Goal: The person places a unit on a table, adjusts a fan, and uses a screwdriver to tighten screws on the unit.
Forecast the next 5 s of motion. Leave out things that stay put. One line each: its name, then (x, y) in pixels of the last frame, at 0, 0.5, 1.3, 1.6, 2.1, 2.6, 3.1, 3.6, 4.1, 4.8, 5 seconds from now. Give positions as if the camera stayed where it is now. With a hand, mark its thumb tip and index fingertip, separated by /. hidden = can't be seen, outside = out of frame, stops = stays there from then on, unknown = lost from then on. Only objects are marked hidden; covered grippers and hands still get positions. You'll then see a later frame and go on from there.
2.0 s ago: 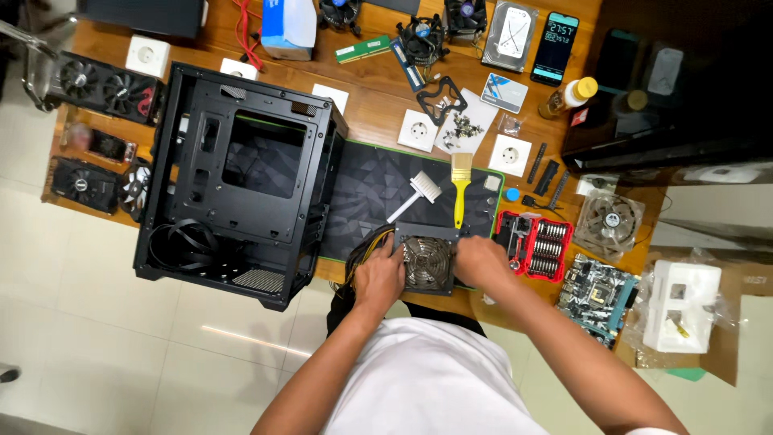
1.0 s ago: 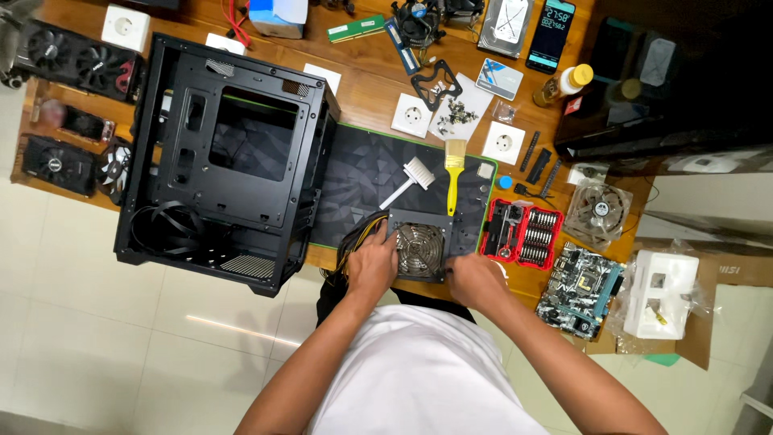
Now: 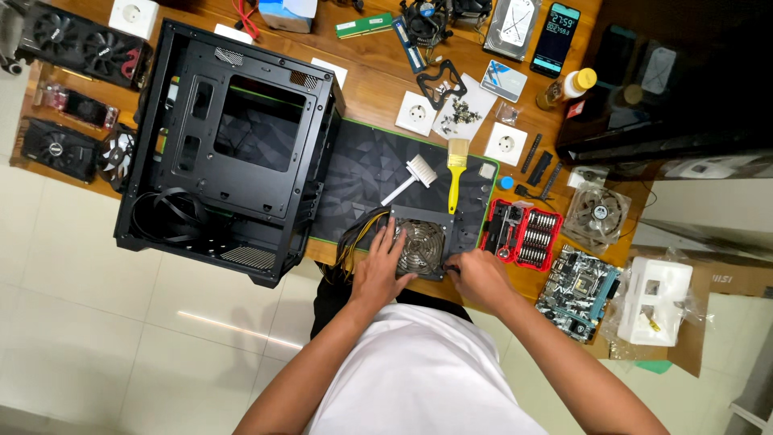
red and black screwdriver: (453, 268) (452, 270) (455, 268) (456, 269) (458, 270) (457, 269) (462, 250) (449, 246) (449, 245) (458, 249) (458, 250)
left hand: (417, 277)/(406, 231) (415, 275)/(400, 228) (417, 277)/(398, 229) (416, 277)/(397, 230) (415, 273)/(398, 231) (414, 264)/(397, 226) (403, 260)/(395, 231) (401, 261)/(396, 231) (401, 260)/(396, 231) (399, 255)/(399, 228) (398, 254)/(399, 228)
right hand: (449, 273)/(448, 270) (448, 275)/(447, 275) (448, 277)/(442, 272) (452, 277)/(445, 271) (454, 279)/(449, 273) (453, 277)/(447, 270) (456, 263)/(453, 255) (450, 252)/(448, 248) stops

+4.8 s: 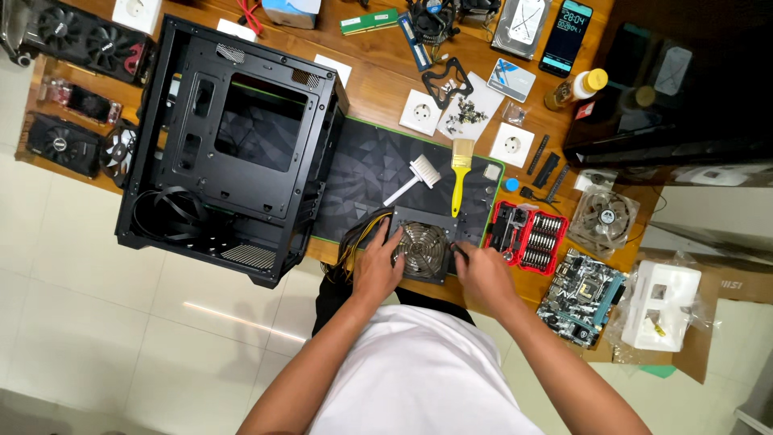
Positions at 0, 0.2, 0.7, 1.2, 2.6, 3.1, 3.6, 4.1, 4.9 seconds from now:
red and black screwdriver: (460, 251) (461, 252) (450, 248) (471, 259) (459, 240) (454, 239) (458, 235) (462, 228) (451, 232)
left hand: (400, 256)/(401, 229) (400, 256)/(401, 229) (400, 255)/(401, 230) (399, 254)/(400, 231) (440, 248)/(435, 233) (438, 242)/(434, 233) stops
right hand: (452, 261)/(451, 254) (453, 261)/(451, 255) (451, 265)/(444, 252) (453, 260)/(453, 247) (451, 241)/(453, 237) (447, 242)/(453, 244) (447, 236)/(454, 238) (449, 236)/(450, 234) (446, 239)/(458, 241)

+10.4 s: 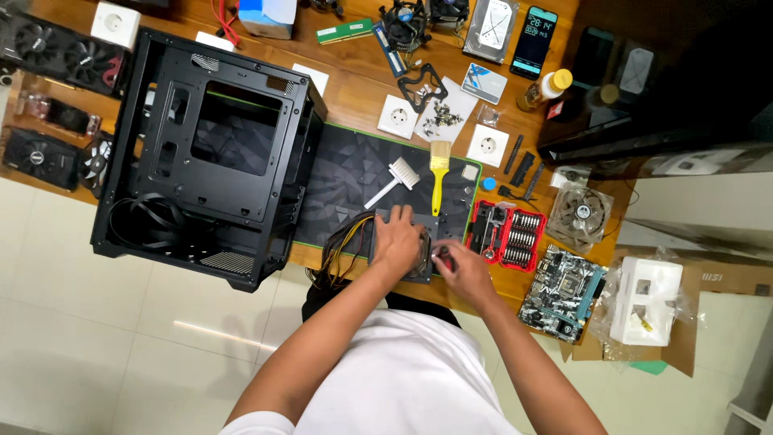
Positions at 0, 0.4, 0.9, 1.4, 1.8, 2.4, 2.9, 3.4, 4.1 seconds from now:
red and black screwdriver: (444, 256) (439, 259) (432, 259) (420, 261) (429, 266) (438, 262) (445, 263) (446, 265) (445, 269)
left hand: (420, 240)/(419, 235) (419, 241)/(419, 233) (377, 254)/(372, 238) (388, 256)/(383, 235) (401, 256)/(383, 231) (407, 247)/(382, 231) (403, 242)/(388, 233) stops
right hand: (434, 260)/(437, 256) (438, 266)/(439, 259) (422, 269)/(422, 258) (416, 267)/(422, 263) (417, 270)/(421, 261) (426, 268)/(429, 265) (431, 270)/(431, 265) stops

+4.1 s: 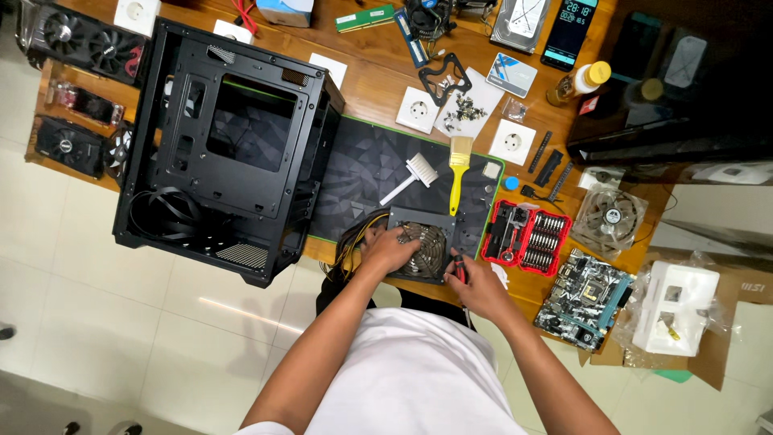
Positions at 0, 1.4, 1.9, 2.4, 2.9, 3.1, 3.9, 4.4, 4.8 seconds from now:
red and black screwdriver: (460, 273) (460, 274) (463, 278) (462, 279) (463, 277) (463, 278) (483, 235) (468, 233) (468, 233)
left hand: (422, 240)/(403, 231) (420, 237)/(406, 234) (413, 250)/(414, 232) (411, 252)/(414, 233) (412, 252)/(416, 232) (411, 253)/(416, 232) (414, 245)/(416, 231) stops
right hand: (447, 279)/(446, 271) (442, 279)/(443, 272) (443, 279)/(445, 271) (441, 279)/(444, 271) (442, 280)/(444, 272) (442, 280)/(444, 272) (463, 241)/(466, 234) (452, 240)/(453, 232) (451, 239)/(453, 230)

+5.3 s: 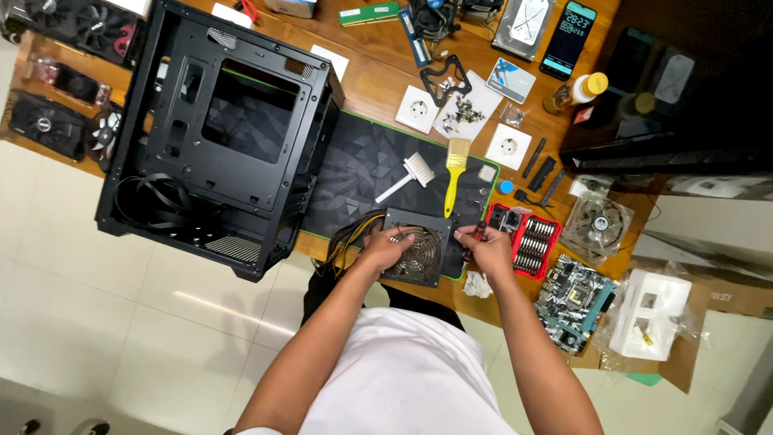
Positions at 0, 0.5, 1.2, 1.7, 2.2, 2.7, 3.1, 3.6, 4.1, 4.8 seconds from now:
red and black screwdriver: (477, 236) (461, 234) (462, 234) (465, 234) (456, 235) (473, 243) (470, 249) (462, 252) stops
left hand: (414, 238)/(413, 231) (413, 236)/(412, 230) (413, 235)/(411, 231) (411, 235)/(409, 232) (413, 236)/(410, 234) (416, 243)/(402, 230) (400, 246)/(395, 234) (392, 241)/(390, 237) stops
right hand: (453, 238)/(458, 230) (442, 239)/(445, 232) (441, 239)/(445, 232) (446, 238)/(448, 232) (439, 239)/(441, 235) (455, 246)/(455, 243) (453, 252)/(453, 248) (446, 255)/(447, 250) stops

